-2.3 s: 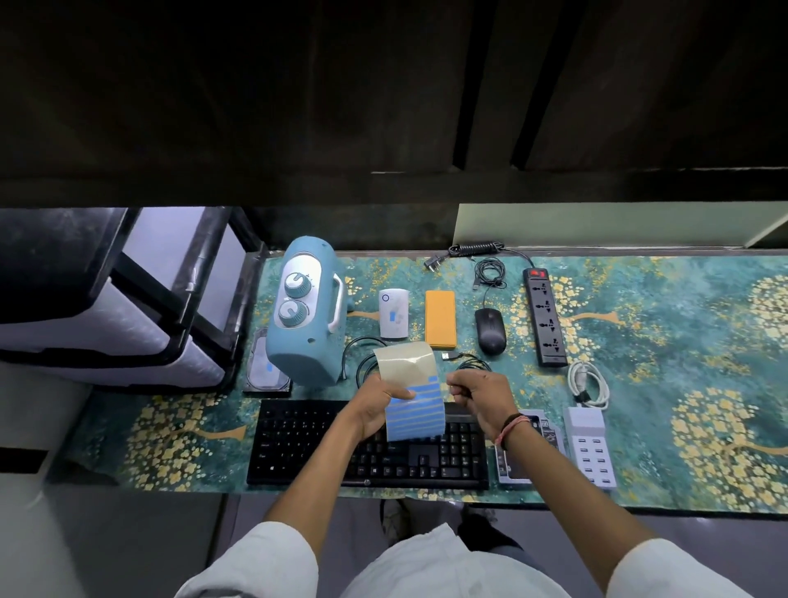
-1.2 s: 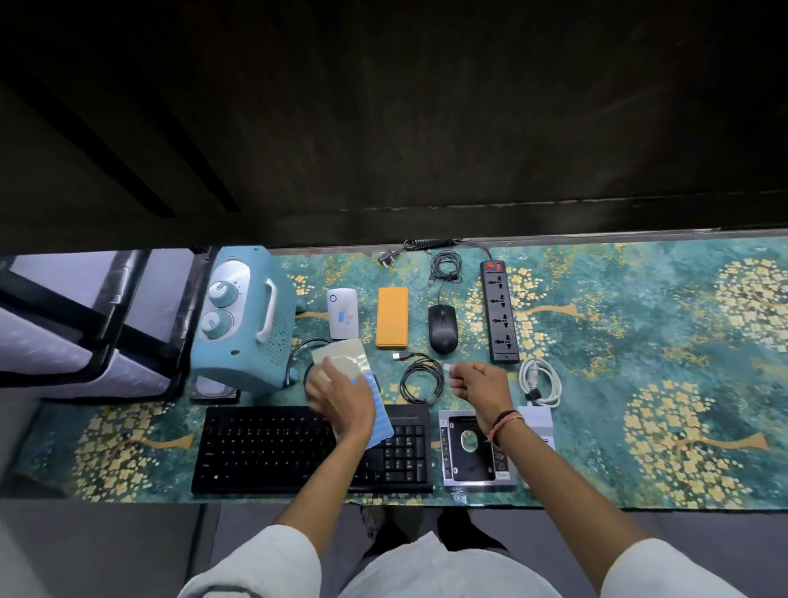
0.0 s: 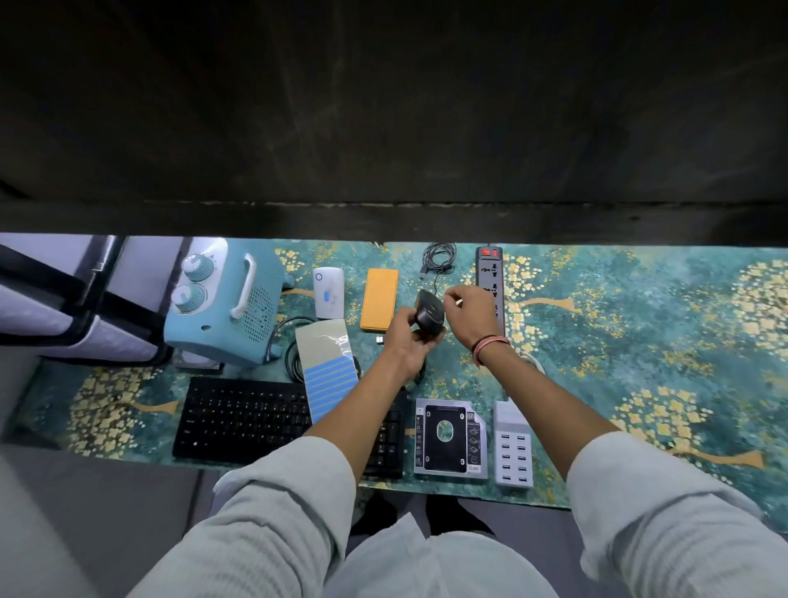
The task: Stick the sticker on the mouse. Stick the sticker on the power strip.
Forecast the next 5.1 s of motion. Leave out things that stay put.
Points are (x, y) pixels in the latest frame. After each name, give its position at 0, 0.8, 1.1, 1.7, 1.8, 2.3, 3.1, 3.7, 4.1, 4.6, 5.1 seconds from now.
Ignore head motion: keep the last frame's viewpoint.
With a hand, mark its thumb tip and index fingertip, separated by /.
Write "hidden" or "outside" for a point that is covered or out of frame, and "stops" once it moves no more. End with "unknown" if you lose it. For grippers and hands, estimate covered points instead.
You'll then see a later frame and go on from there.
sheet of blue stickers: (327, 369) (327, 369) (327, 369) (327, 369) (327, 369) (322, 377) (343, 389) (340, 396) (343, 387) (349, 380) (342, 380)
left hand: (422, 316)/(429, 317) (427, 318)/(434, 319) (425, 343)/(428, 318) (428, 353)/(440, 329) (428, 354)/(442, 328) (360, 352)/(344, 339) (336, 378)/(335, 379) (339, 383)/(344, 372) (334, 377)/(339, 367) (341, 357)/(336, 339) (487, 371)/(501, 345)
right hand: (449, 297)/(445, 308) (441, 307)/(439, 318) (445, 325)/(445, 319) (452, 343)/(434, 334) (451, 347)/(434, 333) (455, 351)/(443, 331) (350, 366)/(343, 364) (339, 369)/(342, 369) (349, 355)/(350, 359) (465, 338)/(463, 341) (507, 323)/(500, 334)

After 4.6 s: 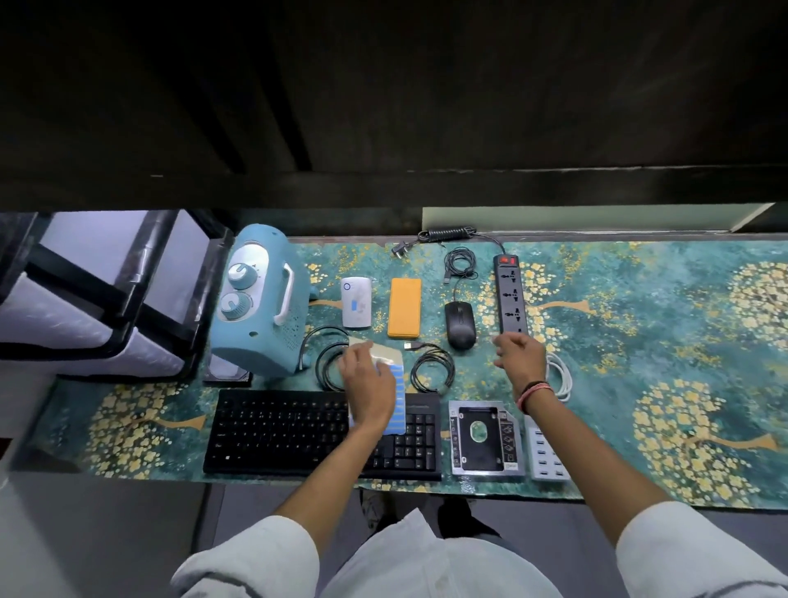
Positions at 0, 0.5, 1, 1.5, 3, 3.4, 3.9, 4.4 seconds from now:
left hand: (378, 361)/(372, 345) (519, 369)/(528, 345) (528, 321)/(517, 328) (515, 322)/(520, 329) (526, 326)/(521, 329) (527, 368)/(536, 341) (523, 376)/(517, 349) (377, 376)/(356, 363)
right hand: (496, 339)/(494, 342) (532, 324)/(525, 335) (544, 290)/(529, 309) (534, 304)/(531, 311) (540, 318)/(527, 315) (532, 330)/(532, 333) (540, 337)/(530, 337) (445, 359)/(438, 364)

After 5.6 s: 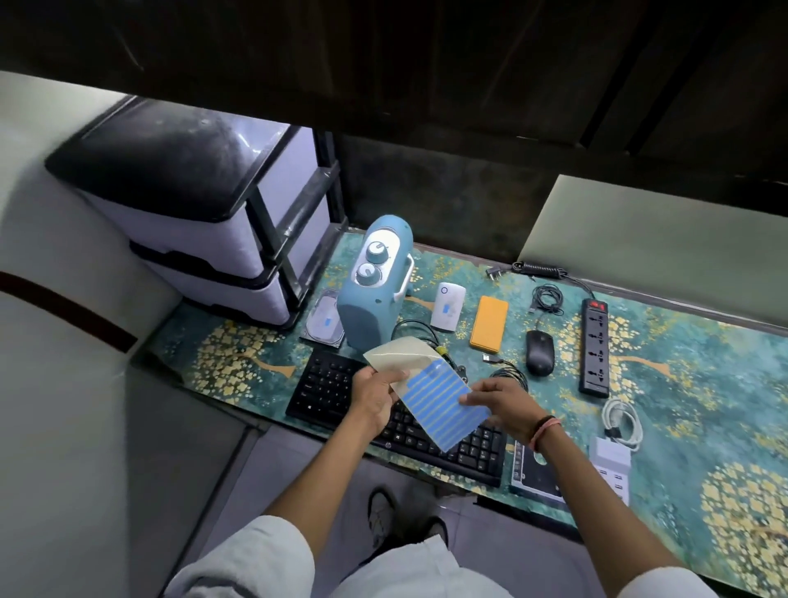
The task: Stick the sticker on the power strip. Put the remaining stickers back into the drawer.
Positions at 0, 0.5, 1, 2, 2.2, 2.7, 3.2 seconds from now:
sheet of blue stickers: (426, 390) (386, 390) (293, 351) (168, 305) (184, 333) (141, 310) hidden
lavender plastic drawer: (222, 293) (222, 293) (222, 293) (226, 349) (222, 350) (223, 346) (239, 300)
left hand: (411, 378)/(403, 363) (355, 392)/(341, 385) (228, 347)/(232, 347) (188, 361)/(197, 356) (181, 357)/(194, 353) (187, 349)/(201, 345) (179, 303)/(214, 309)
right hand: (457, 399)/(468, 406) (428, 387)/(433, 388) (339, 352)/(345, 351) (217, 303)/(214, 302) (215, 324)/(218, 314) (166, 322)/(164, 332) (217, 336)/(244, 302)

